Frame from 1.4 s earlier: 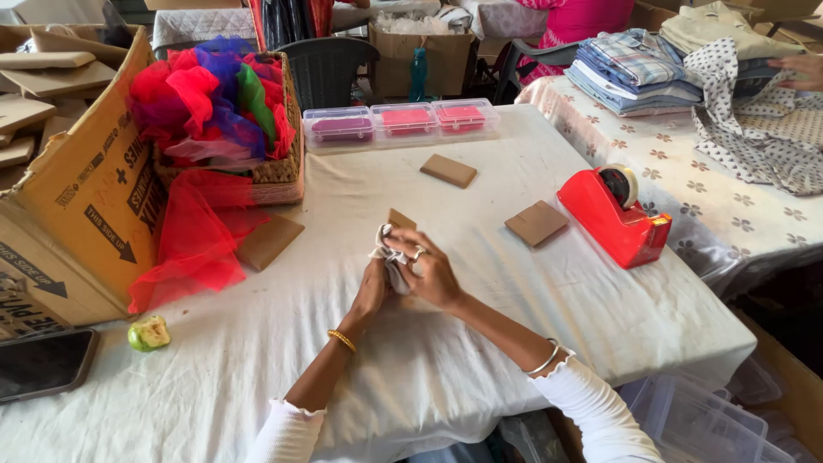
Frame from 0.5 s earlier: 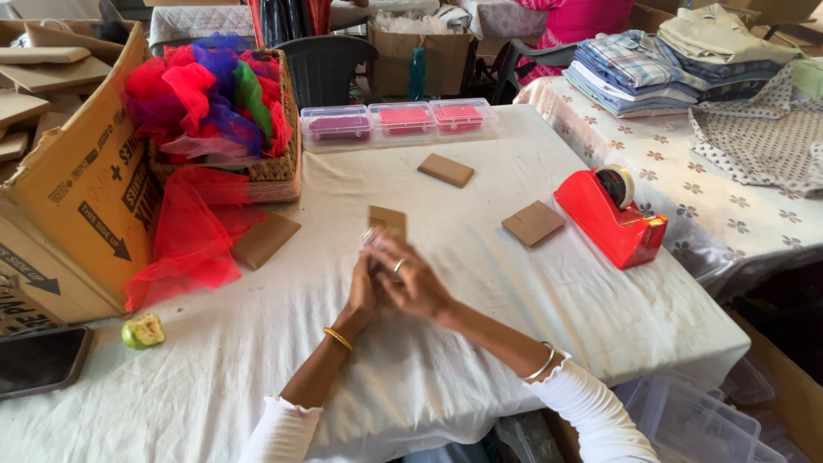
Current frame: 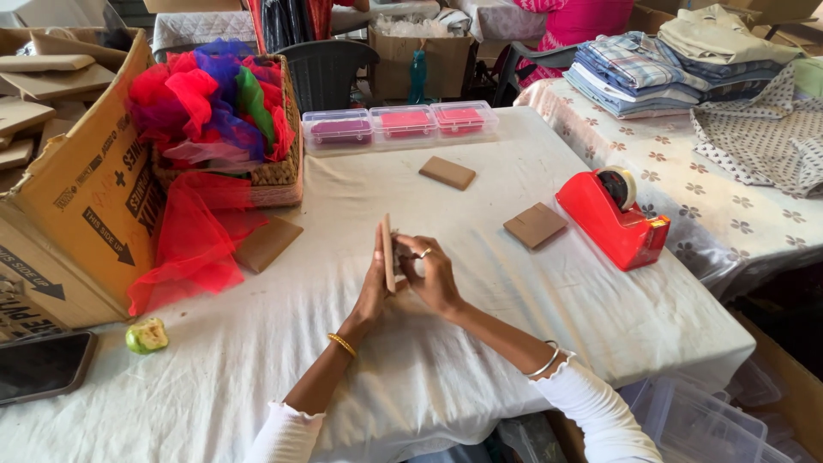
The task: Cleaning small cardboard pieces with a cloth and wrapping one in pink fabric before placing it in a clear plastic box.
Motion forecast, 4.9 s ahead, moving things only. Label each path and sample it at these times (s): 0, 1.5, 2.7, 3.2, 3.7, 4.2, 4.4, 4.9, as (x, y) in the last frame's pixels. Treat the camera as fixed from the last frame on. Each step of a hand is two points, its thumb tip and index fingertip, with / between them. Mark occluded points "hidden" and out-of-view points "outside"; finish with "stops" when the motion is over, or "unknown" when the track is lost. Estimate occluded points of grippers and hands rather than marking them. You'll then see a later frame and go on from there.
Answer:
small white cleaning cloth: (399, 260) (387, 257) (407, 244) (396, 252) (391, 257) (379, 276) (415, 237) (404, 252)
small brown cardboard piece: (388, 253) (396, 253) (400, 272) (398, 267) (397, 263) (390, 251) stops
left hand: (376, 251)/(380, 224) (369, 256)/(396, 255) (380, 256)/(405, 249) (373, 252)/(397, 248) (373, 253)/(396, 249) (363, 250)/(393, 255) (368, 246)/(392, 238) (366, 248)/(388, 244)
right hand: (403, 261)/(397, 237) (390, 277)/(376, 268) (414, 253)/(399, 236) (402, 257)/(393, 237) (397, 263)/(386, 249) (390, 283)/(375, 272) (418, 240)/(412, 222) (414, 259)/(400, 249)

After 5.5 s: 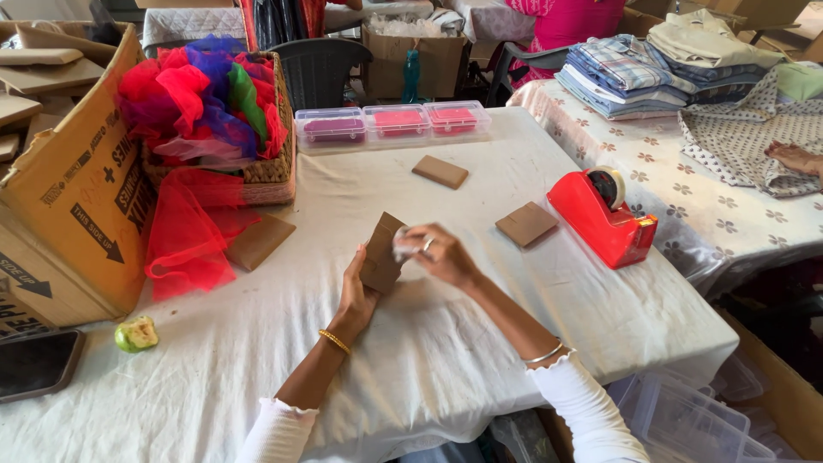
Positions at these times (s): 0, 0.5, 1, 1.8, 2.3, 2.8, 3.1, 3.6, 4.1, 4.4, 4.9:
small white cleaning cloth: (403, 244) (399, 258) (389, 276) (419, 220) (423, 233) (409, 235) (426, 228) (419, 239) (422, 241) (427, 235) (425, 225)
small brown cardboard piece: (383, 252) (379, 253) (391, 251) (400, 264) (401, 257) (392, 261) (396, 252) (391, 249) (388, 248) (395, 249) (406, 255)
left hand: (358, 246)/(382, 241) (352, 248)/(374, 243) (365, 250)/(385, 238) (402, 277)/(402, 246) (394, 275)/(397, 253) (395, 268)/(394, 251) (398, 260)/(394, 251) (397, 258)/(391, 249) (393, 257)/(386, 246) (403, 264)/(398, 263) (408, 267)/(404, 261)
right hand: (412, 254)/(398, 245) (401, 260)/(391, 257) (398, 287)/(380, 283) (422, 233)/(415, 217) (433, 234)/(420, 222) (419, 241)/(403, 233) (432, 226)/(423, 213) (424, 237)/(417, 223) (423, 234)/(416, 224) (430, 226)/(422, 214) (429, 222)/(426, 208)

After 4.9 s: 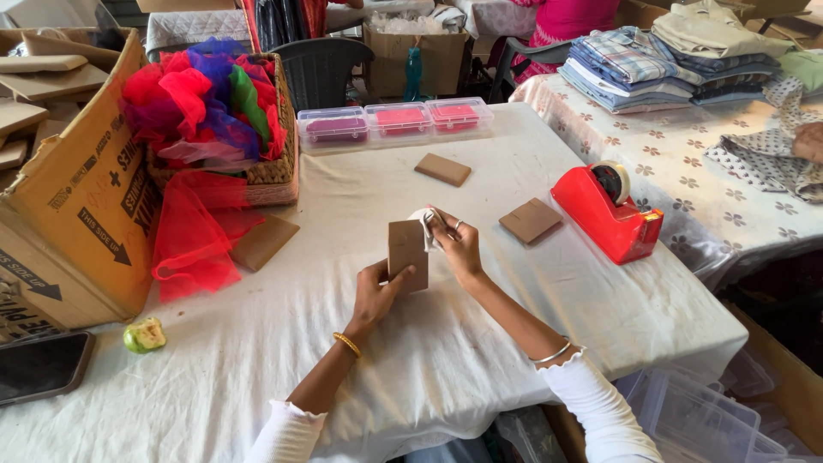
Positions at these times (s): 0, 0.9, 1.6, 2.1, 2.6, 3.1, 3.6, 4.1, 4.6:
small white cleaning cloth: (427, 225) (396, 262) (392, 242) (392, 246) (370, 260) (377, 256) (382, 253) (387, 253) (389, 267)
small brown cardboard piece: (408, 255) (376, 239) (400, 242) (395, 248) (378, 243) (382, 239) (388, 238) (390, 241) (409, 248)
left hand: (410, 267)/(406, 261) (370, 246)/(339, 225) (362, 247)/(400, 247) (365, 250)/(398, 247) (357, 255)/(384, 251) (360, 246)/(382, 237) (355, 250)/(387, 239) (359, 256)/(387, 244) (372, 257)/(400, 256)
right hand: (431, 222)/(428, 208) (399, 259)/(397, 243) (395, 262)/(384, 241) (398, 257)/(386, 242) (382, 277)/(373, 268) (389, 275)/(381, 261) (392, 271)/(387, 260) (391, 272)/(387, 262) (388, 273)/(383, 269)

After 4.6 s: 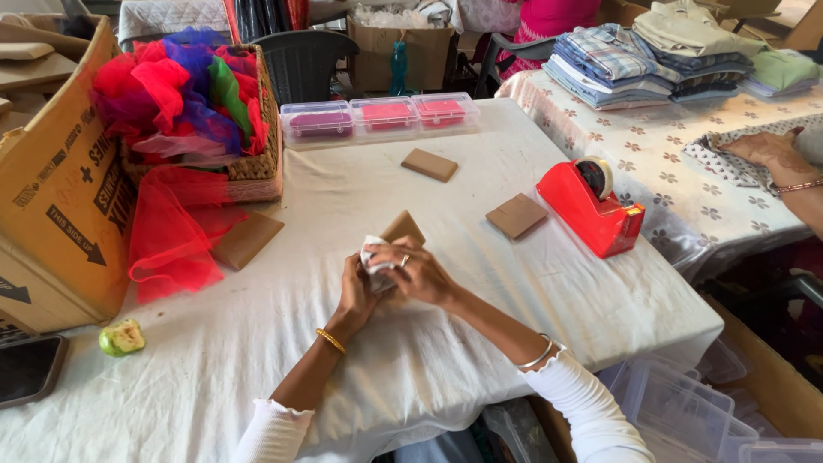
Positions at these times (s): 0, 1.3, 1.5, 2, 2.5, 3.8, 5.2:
small white cleaning cloth: (377, 264) (412, 235) (410, 234) (379, 242) (397, 225) (369, 250) (376, 252)
small brown cardboard piece: (396, 244) (385, 242) (387, 246) (381, 241) (385, 253) (373, 230) (373, 234)
left hand: (359, 254)/(388, 253) (396, 256)/(388, 226) (396, 261)/(392, 226) (362, 243)/(377, 227) (352, 239)/(383, 224) (351, 241)/(373, 243) (355, 244)/(370, 251)
right hand: (376, 270)/(371, 266) (414, 228)/(405, 206) (414, 228)/(405, 203) (375, 285)/(369, 247) (410, 233)/(391, 215) (396, 260)/(375, 268) (384, 281)/(368, 254)

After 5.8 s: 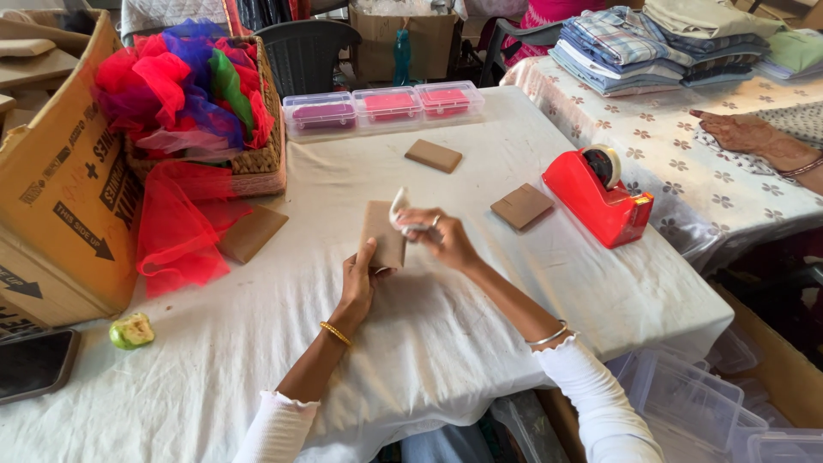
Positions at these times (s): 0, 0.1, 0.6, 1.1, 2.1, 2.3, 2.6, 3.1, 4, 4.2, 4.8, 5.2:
small white cleaning cloth: (404, 216) (383, 236) (417, 217) (402, 226) (399, 224) (401, 227) (464, 182) stops
small brown cardboard piece: (385, 235) (374, 231) (392, 239) (388, 241) (387, 241) (389, 240) (382, 233) (397, 228) (397, 261) (393, 255) (383, 254) (384, 238)
small brown cardboard piece: (521, 207) (521, 207) (521, 207) (521, 207) (521, 207) (521, 207) (521, 207) (515, 206) (459, 234) (449, 235) (440, 237) (416, 241)
left hand: (370, 240)/(386, 248) (359, 239)/(376, 244) (375, 243)/(392, 255) (371, 243)/(387, 253) (374, 243)/(389, 255) (374, 242)/(390, 254) (365, 239)/(381, 246) (375, 245)/(379, 230) (392, 284)/(376, 234) (396, 284)/(367, 231) (375, 250)/(365, 239) (374, 248)/(367, 238)
right hand: (409, 232)/(400, 220) (392, 258)/(383, 249) (420, 216)/(413, 209) (410, 224)/(404, 215) (407, 228)/(403, 218) (410, 229)/(403, 219) (455, 192)/(469, 160) (486, 211)/(521, 202) (473, 192)/(475, 197) (439, 248)/(454, 190) (431, 274)/(448, 196) (406, 277)/(427, 198)

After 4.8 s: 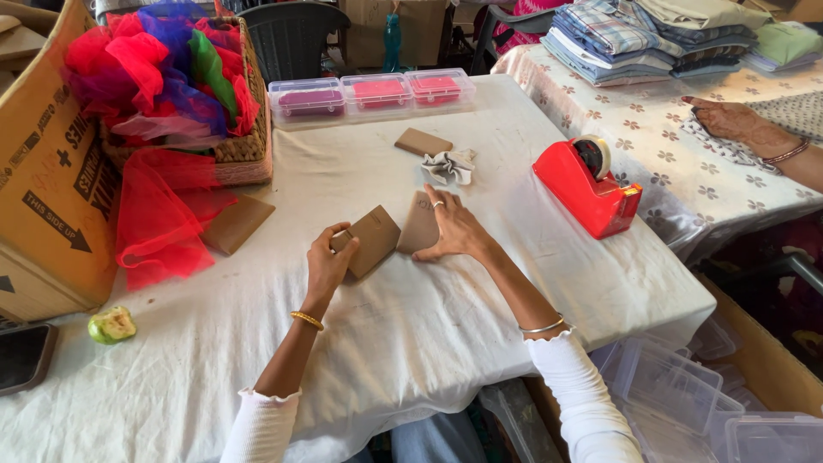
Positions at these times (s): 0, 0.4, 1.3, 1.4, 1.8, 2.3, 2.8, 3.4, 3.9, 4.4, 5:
small brown cardboard piece: (366, 240) (367, 224) (390, 229) (390, 232) (383, 244) (384, 246) (381, 247) (385, 246) (383, 249) (391, 237) (428, 218)
small brown cardboard piece: (422, 223) (396, 226) (397, 230) (396, 233) (389, 245) (391, 248) (389, 248) (393, 247) (391, 250) (398, 238) (432, 223)
left hand: (358, 237)/(348, 225) (357, 235)/(350, 224) (370, 236)/(372, 218) (371, 232)/(369, 216) (391, 249)/(384, 220) (394, 254)/(382, 223) (393, 255)/(382, 223) (390, 256)/(384, 223) (395, 261)/(383, 224) (371, 235)/(371, 218) (191, 248)/(164, 226)
right hand: (415, 260)/(432, 183) (389, 263)/(410, 184) (384, 274)/(413, 183) (384, 278)/(410, 184) (382, 295)/(396, 194) (384, 297)/(393, 197) (381, 298)/(391, 198) (386, 294)/(390, 198) (385, 296)/(389, 202) (385, 282)/(405, 188) (415, 254)/(458, 181)

